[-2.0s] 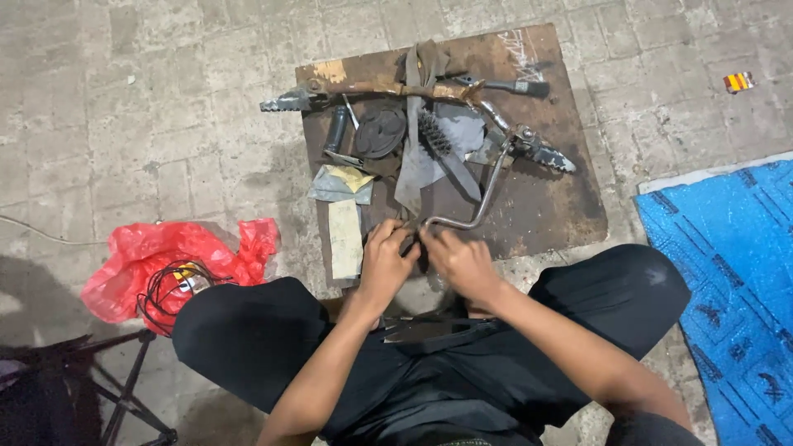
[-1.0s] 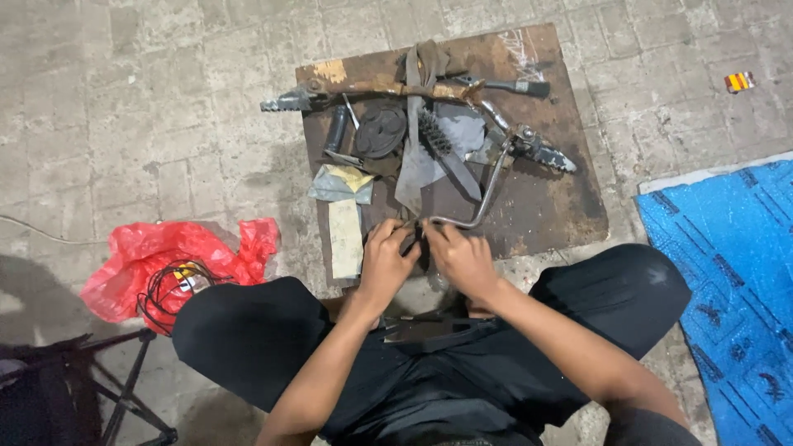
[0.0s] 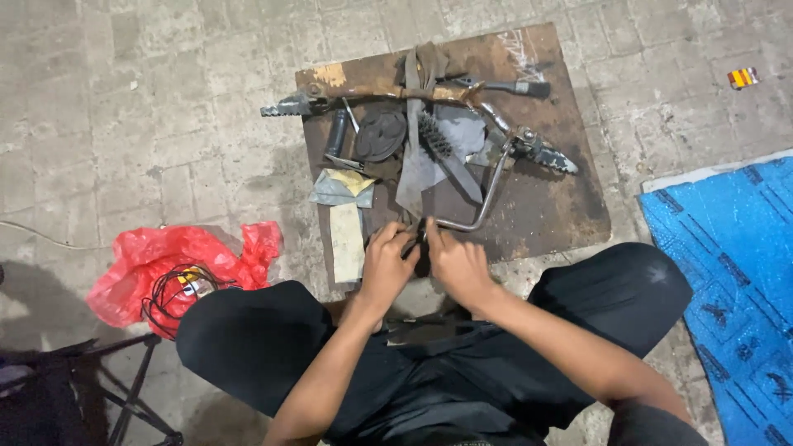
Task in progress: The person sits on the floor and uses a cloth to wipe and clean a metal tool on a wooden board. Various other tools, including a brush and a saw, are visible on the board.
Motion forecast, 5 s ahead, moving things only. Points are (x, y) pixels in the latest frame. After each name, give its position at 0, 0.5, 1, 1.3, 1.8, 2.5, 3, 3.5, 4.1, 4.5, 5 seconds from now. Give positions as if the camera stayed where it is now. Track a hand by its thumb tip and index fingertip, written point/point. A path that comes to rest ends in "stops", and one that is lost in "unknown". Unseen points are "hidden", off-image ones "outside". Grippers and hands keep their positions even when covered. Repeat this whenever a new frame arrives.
right hand: (437, 244)/(430, 221) (430, 252)/(421, 229) (436, 233)/(428, 215) (431, 252)/(422, 240) (436, 237)/(424, 232) (440, 220)/(432, 228) (438, 234)/(438, 209) (436, 233)/(445, 231) (437, 242)/(434, 234) stops

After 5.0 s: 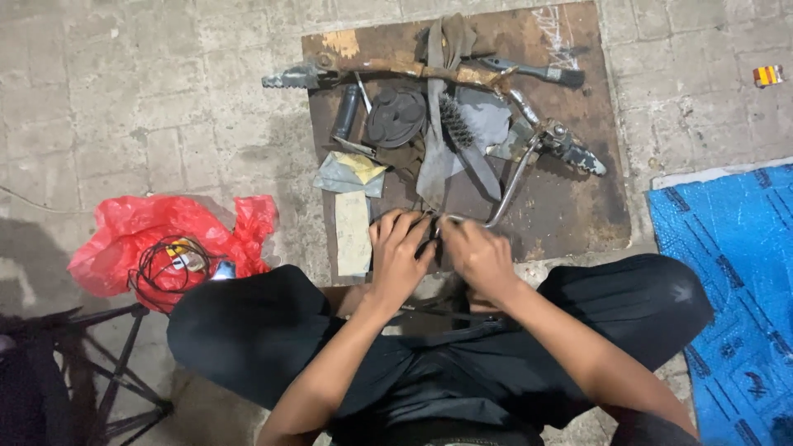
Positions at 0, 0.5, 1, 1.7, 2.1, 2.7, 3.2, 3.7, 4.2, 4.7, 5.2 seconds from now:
right hand: (448, 231)/(445, 223) (446, 237)/(443, 228) (439, 240)/(438, 231) (444, 227)/(443, 217) (436, 242)/(434, 233) (446, 245)/(439, 228) (446, 245)/(438, 223) (449, 248)/(437, 219) (457, 243)/(452, 226) (446, 244)/(444, 244) (443, 243)/(440, 246)

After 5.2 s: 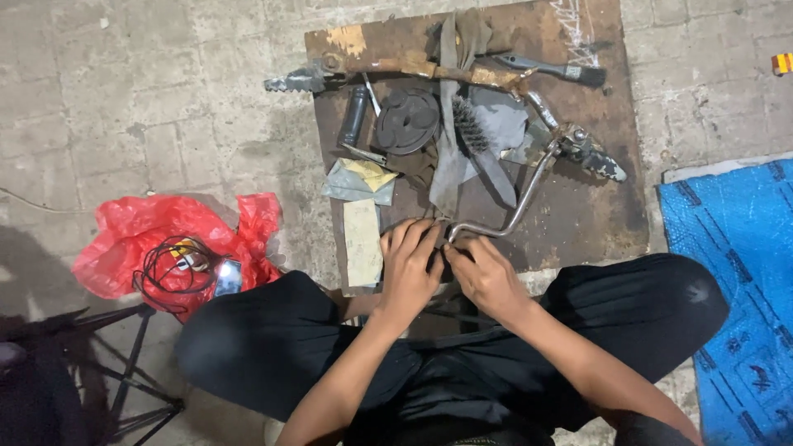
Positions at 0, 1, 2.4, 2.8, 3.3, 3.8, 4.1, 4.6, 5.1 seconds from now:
small folded piece of sandpaper: (442, 242) (440, 238) (441, 231) (444, 232) (444, 228) (441, 232) (447, 222) (453, 221) (441, 239)
right hand: (447, 254)/(444, 255) (449, 249)/(450, 256) (454, 242)/(451, 244) (449, 242)/(449, 243) (454, 242)/(452, 240) (449, 246)/(448, 249) (456, 233)/(456, 235) (458, 236)/(458, 237) (445, 251)/(447, 256)

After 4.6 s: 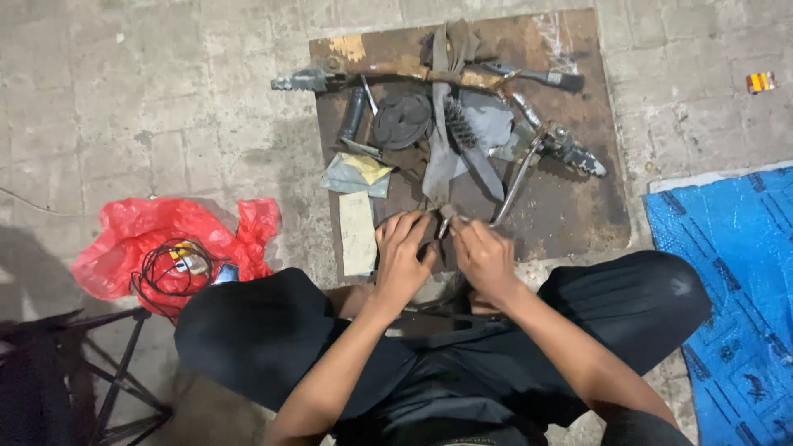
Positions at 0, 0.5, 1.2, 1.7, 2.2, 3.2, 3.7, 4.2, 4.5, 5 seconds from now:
small folded piece of sandpaper: (449, 212) (438, 229) (434, 233) (435, 220) (442, 215) (441, 214) (442, 212) (434, 234) (442, 220) (440, 217)
right hand: (454, 227)/(454, 227) (441, 241)/(443, 246) (439, 244)/(442, 253) (450, 232)/(451, 241) (451, 228)/(451, 234) (450, 228)/(453, 236) (450, 227)/(454, 235) (435, 245)/(445, 255) (445, 240)/(453, 244) (447, 234)/(453, 236)

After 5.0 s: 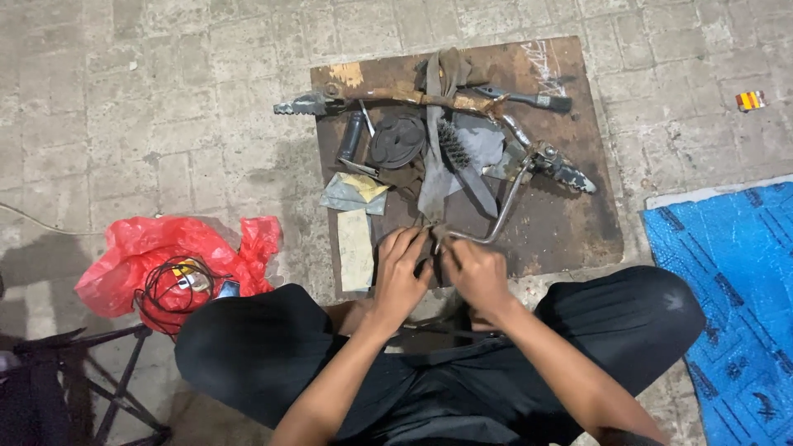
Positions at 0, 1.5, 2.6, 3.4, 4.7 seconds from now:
small folded piece of sandpaper: (440, 233) (442, 230) (488, 208) (494, 202) (437, 233)
left hand: (429, 260)/(428, 231) (431, 263)/(428, 232) (451, 285)/(445, 239) (459, 277)/(452, 235) (412, 245)/(411, 215)
right hand: (447, 250)/(452, 251) (447, 244)/(453, 253) (496, 219)/(491, 218) (502, 215)/(497, 211) (443, 245)/(444, 249)

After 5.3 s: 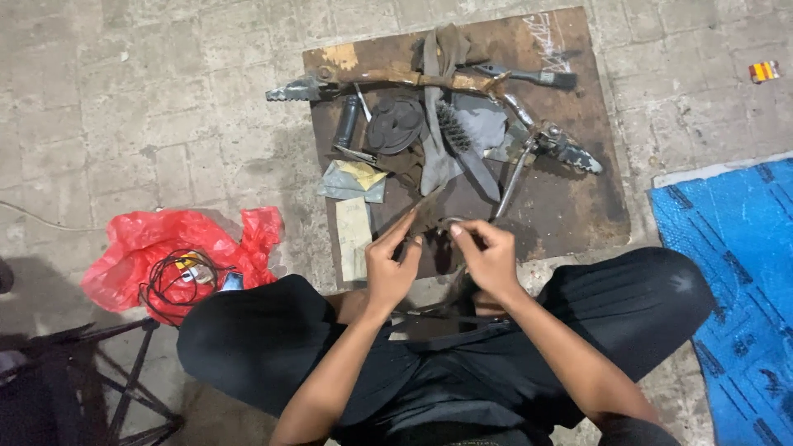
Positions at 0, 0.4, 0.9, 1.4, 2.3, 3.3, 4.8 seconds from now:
small folded piece of sandpaper: (446, 224) (454, 209) (441, 213) (437, 218) (435, 222) (429, 241) (441, 243)
left hand: (416, 236)/(414, 207) (451, 258)/(446, 218) (462, 274)/(445, 221) (414, 250)/(406, 204) (404, 230)/(395, 210) (406, 228)/(418, 229) (433, 245)/(442, 237)
right hand: (452, 229)/(451, 232) (471, 213)/(462, 209) (451, 230)/(444, 214) (456, 225)/(446, 213) (439, 238)/(439, 229) (444, 252)/(434, 244) (438, 260)/(437, 228)

